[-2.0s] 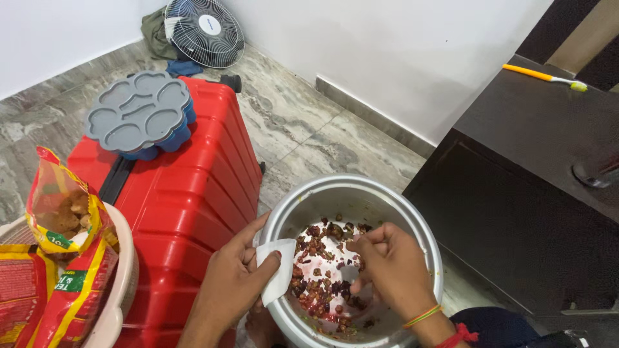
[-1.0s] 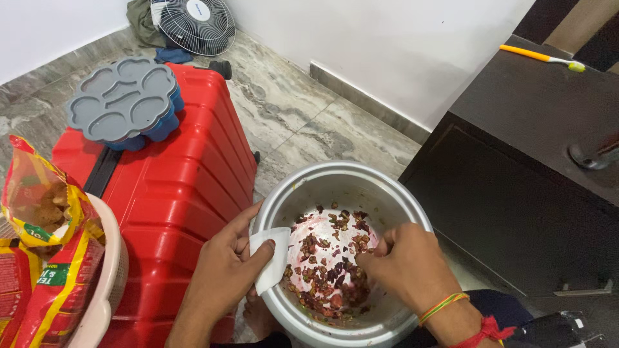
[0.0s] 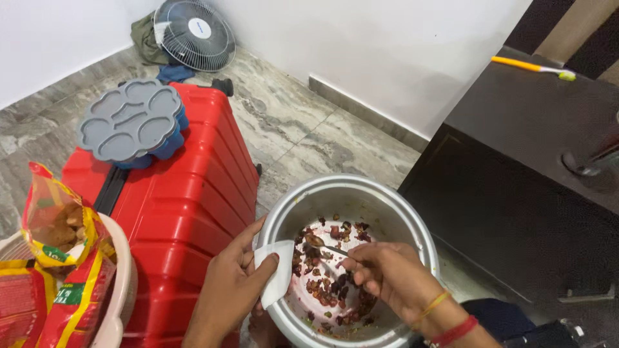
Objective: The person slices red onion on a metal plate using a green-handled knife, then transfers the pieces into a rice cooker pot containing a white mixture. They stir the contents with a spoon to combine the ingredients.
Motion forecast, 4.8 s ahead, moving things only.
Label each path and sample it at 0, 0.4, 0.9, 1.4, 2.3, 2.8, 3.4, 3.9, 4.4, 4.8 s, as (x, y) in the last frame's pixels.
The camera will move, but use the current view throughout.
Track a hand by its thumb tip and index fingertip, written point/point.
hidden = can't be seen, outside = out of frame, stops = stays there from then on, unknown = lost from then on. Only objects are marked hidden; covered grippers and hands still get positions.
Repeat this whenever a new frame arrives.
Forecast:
small metal spoon: (329, 247) (355, 238) (336, 242) (325, 286) (336, 272) (322, 258) (321, 299) (332, 278) (331, 293) (339, 284)
right hand: (360, 253)/(351, 256) (363, 252)/(363, 259) (347, 259)/(346, 256) (336, 278)/(331, 272) (341, 257)/(342, 252) (340, 254)/(336, 246) (320, 291)/(317, 289) (336, 244)/(333, 254) (322, 284)/(319, 287) (330, 256)/(343, 284)

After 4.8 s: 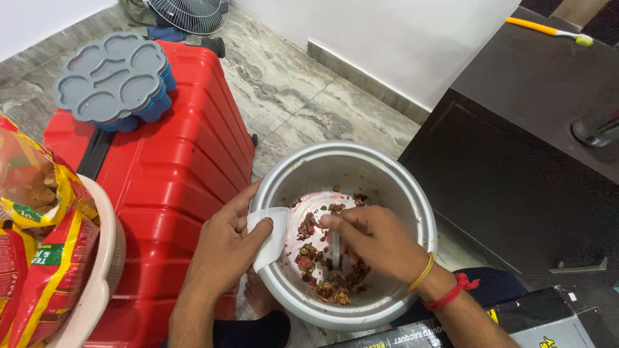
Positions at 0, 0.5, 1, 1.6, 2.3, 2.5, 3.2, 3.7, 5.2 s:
small metal spoon: (336, 249) (346, 243) (334, 239) (330, 245) (327, 249) (341, 234) (335, 236) (354, 245) (330, 249)
right hand: (328, 221)/(340, 250) (351, 198)/(351, 229) (340, 205)/(347, 224) (340, 215)/(350, 233) (336, 220)/(347, 237) (342, 210)/(345, 216) (344, 210)/(346, 207) (353, 214)/(362, 217) (351, 243)/(354, 244)

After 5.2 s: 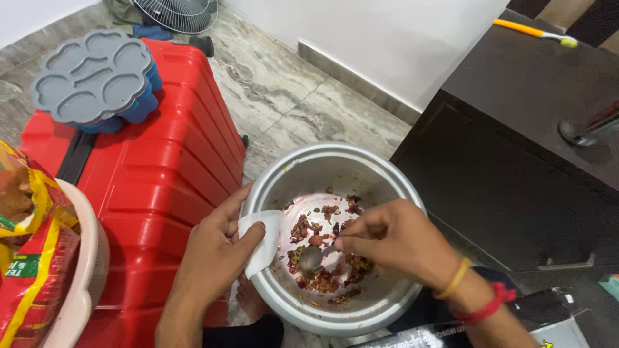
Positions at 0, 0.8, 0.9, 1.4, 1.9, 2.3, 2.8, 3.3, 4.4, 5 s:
small metal spoon: (324, 252) (363, 268) (370, 258) (365, 228) (372, 217) (377, 242) (350, 229) (327, 265) (309, 264) (340, 280)
right hand: (346, 246)/(349, 247) (365, 267)/(379, 269) (371, 251)/(386, 252) (372, 225)/(381, 229) (372, 216)/(380, 215) (384, 236)/(394, 239) (365, 232)/(373, 239) (346, 272)/(359, 270) (331, 277)/(338, 275) (363, 278)/(361, 275)

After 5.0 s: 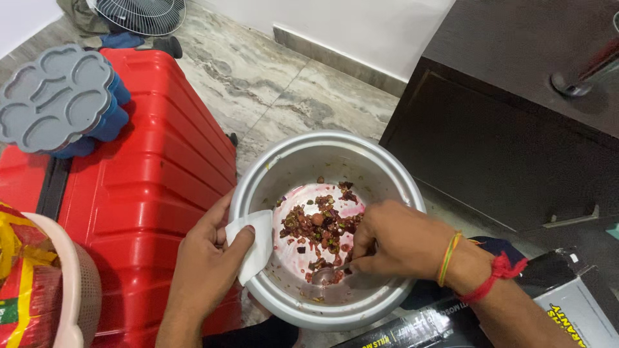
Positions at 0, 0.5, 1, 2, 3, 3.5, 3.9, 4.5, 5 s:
small metal spoon: (336, 272) (342, 276) (339, 262) (340, 247) (328, 204) (366, 194) (363, 194) (346, 198) (304, 220)
left hand: (250, 232)/(239, 189) (248, 238)/(243, 197) (251, 235)/(243, 195) (250, 232)/(249, 198) (253, 234)/(241, 193) (256, 232)/(244, 191) (257, 233)/(242, 196) stops
right hand: (358, 267)/(357, 264) (363, 265)/(367, 262) (360, 256)/(364, 258) (356, 249)/(359, 240) (350, 210)/(357, 199) (369, 212)/(380, 210) (363, 212)/(375, 209) (346, 211)/(351, 207) (317, 237)/(320, 233)

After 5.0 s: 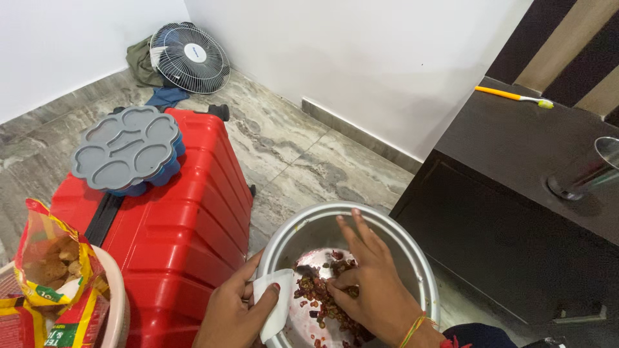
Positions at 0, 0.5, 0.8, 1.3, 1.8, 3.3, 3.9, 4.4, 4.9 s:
small metal spoon: (319, 276) (311, 293) (312, 310) (319, 312) (336, 301) (322, 264) (321, 272) (319, 269) (349, 267)
right hand: (330, 295)/(333, 291) (328, 305)/(327, 293) (333, 322)/(338, 322) (338, 323)/(346, 322) (352, 309)/(358, 306) (338, 278)/(335, 271) (335, 284)/(336, 275) (328, 284)/(330, 278) (354, 279)/(360, 279)

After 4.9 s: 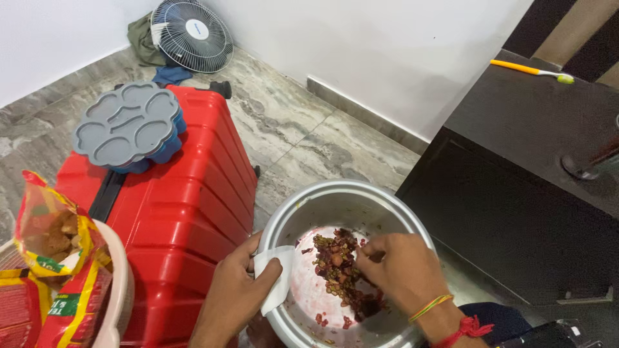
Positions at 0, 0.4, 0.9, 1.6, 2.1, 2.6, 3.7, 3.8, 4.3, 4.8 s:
small metal spoon: (353, 247) (377, 269) (370, 281) (366, 292) (359, 287) (351, 259) (373, 287) (372, 304) (357, 300) (343, 278)
right hand: (357, 259)/(364, 260) (380, 256)/(400, 266) (376, 264)/(389, 272) (368, 271)/(383, 279) (360, 275)/(379, 291) (362, 256)/(375, 269) (377, 270)/(393, 285) (374, 282)/(393, 288) (364, 276)/(380, 292) (356, 280)/(376, 290)

